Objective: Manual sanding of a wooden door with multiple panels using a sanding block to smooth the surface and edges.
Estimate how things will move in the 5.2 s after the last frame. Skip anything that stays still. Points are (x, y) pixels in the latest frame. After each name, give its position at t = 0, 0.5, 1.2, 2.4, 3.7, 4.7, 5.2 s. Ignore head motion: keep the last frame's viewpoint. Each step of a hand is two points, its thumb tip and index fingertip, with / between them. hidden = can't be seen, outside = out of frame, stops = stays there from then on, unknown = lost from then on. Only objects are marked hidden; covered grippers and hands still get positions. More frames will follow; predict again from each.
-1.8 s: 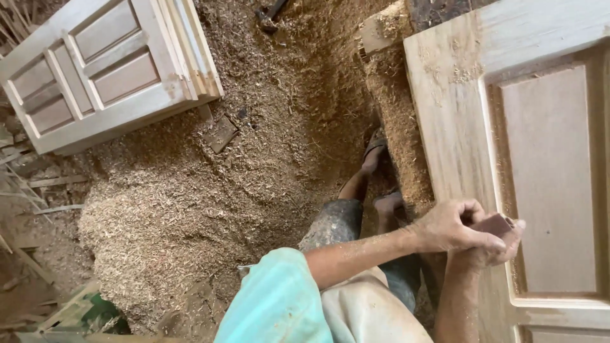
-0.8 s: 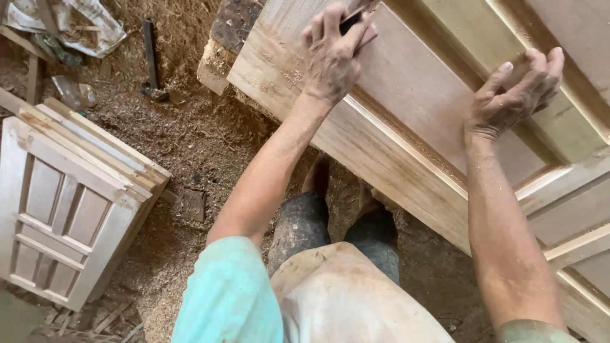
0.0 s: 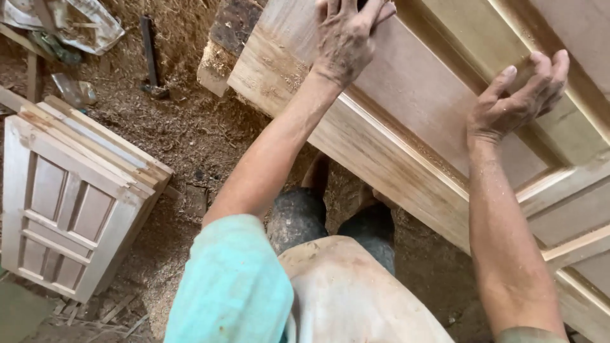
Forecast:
folded brown sandpaper block: (376, 10) (337, 37) (484, 268) (450, 186) (412, 176) (495, 197) (451, 242)
left hand: (391, 7)/outside (358, 48)/(343, 33) (473, 271)/(487, 268) (440, 200)/(450, 193) (408, 193)/(421, 180) (514, 203)/(501, 191) (454, 253)/(450, 242)
right hand: (517, 69)/(532, 56) (519, 66)/(531, 56) outside/(608, 165) (518, 234)/(532, 236) (521, 236)/(534, 238) (599, 265)/outside (587, 261)/outside

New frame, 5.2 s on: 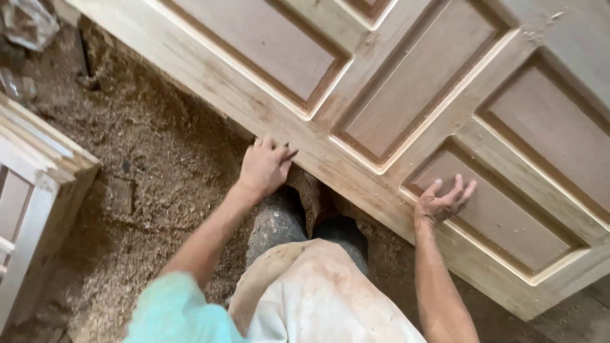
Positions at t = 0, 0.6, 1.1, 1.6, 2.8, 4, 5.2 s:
folded brown sandpaper block: (287, 152) (279, 178) (244, 146) (227, 147) (216, 112) hidden (281, 146)
large five-panel wooden door: (419, 91) (419, 91) (419, 91) (419, 91) (419, 91) (419, 91) (408, 81)
left hand: (291, 164)/(288, 155) (288, 187)/(279, 186) (249, 156)/(243, 153) (230, 159)/(228, 158) (231, 119)/(218, 120) unknown
right hand: (439, 181)/(458, 175) (382, 239)/(381, 241) (361, 219)/(365, 217) (337, 236)/(342, 233) (337, 224)/(338, 223) (355, 285)/(351, 277) (430, 239)/(420, 232)

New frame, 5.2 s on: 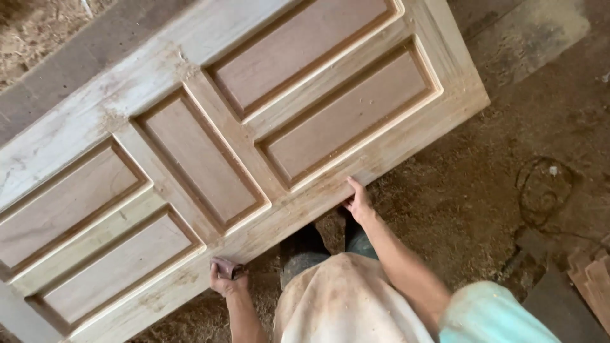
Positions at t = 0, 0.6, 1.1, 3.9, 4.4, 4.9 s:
folded brown sandpaper block: (225, 268) (251, 280) (231, 270) hidden (232, 233) (226, 236)
large five-panel wooden door: (202, 160) (201, 155) (208, 156) hidden (213, 137) (238, 158)
left hand: (214, 265)/(210, 260) (241, 275)/(248, 274) (216, 266)/(225, 267) unknown
right hand: (349, 178)/(347, 178) (359, 172)/(370, 177) (359, 170)/(358, 179) (383, 256)/(384, 258) (340, 223)/(343, 221) (293, 165)/(302, 155)

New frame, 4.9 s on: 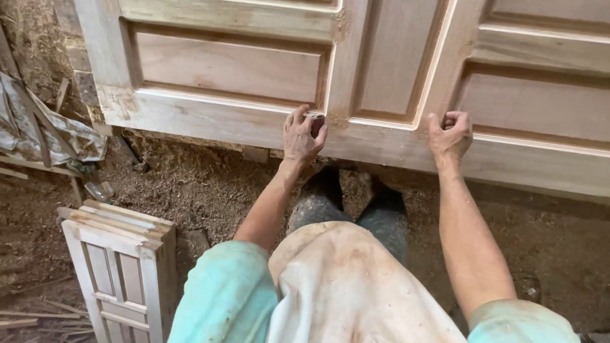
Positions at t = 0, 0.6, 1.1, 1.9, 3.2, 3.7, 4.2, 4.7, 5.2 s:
folded brown sandpaper block: (316, 125) (319, 116) (329, 205) (322, 99) (321, 104) (320, 4) outside outside (324, 31)
left hand: (325, 128)/(315, 124) (325, 120)/(317, 116) (336, 209)/(327, 206) (326, 100)/(313, 92) (328, 98)/(323, 96) outside unknown
right hand: (431, 120)/(448, 119) (443, 111)/(454, 117) (364, 201)/(365, 198) (476, 114)/(487, 111) (472, 106)/(487, 98) (469, 109)/(486, 104) (467, 114)/(486, 106) (463, 111)/(483, 99) (463, 112)/(483, 100)

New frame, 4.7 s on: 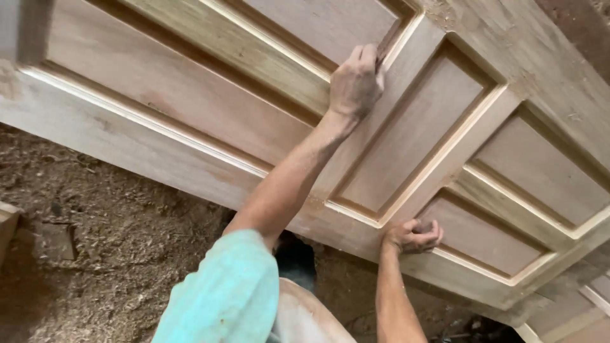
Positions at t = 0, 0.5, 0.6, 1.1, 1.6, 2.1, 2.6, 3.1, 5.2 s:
folded brown sandpaper block: (378, 65) (333, 118) (321, 132) (278, 182) (267, 205) (365, 220) (397, 288) (343, 240) (372, 238)
left hand: (387, 58)/(381, 60) (392, 56)/(389, 57) (391, 45)/(396, 48) (290, 183)/(283, 177) (281, 206)/(275, 196) (374, 221)/(370, 210) (402, 290)/(399, 281) (351, 237)/(340, 230) (385, 229)/(383, 232)
right hand: (417, 227)/(435, 225) (416, 227)/(434, 224) (416, 226)/(433, 224) (425, 226)/(438, 224) (421, 228)/(434, 225) (414, 225)/(432, 224) (504, 290)/(522, 307) (487, 286)/(486, 290) unknown

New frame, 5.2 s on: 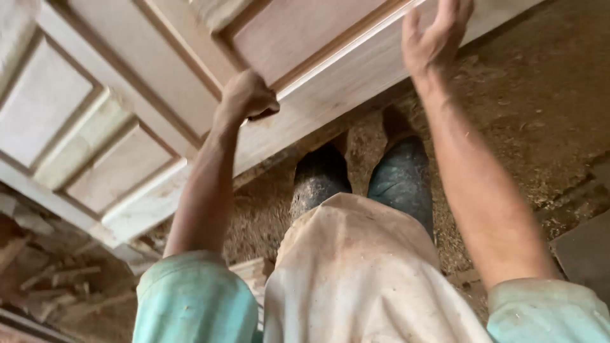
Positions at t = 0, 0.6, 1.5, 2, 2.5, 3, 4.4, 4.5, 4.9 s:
folded brown sandpaper block: (264, 111) (369, 147) (351, 102) outside outside outside hidden hidden hidden
large five-panel wooden door: (162, 81) (162, 81) (109, 28) outside outside outside outside outside hidden
left hand: (265, 90)/(266, 95) (363, 132)/(373, 146) (335, 101)/(339, 99) outside outside outside outside outside outside

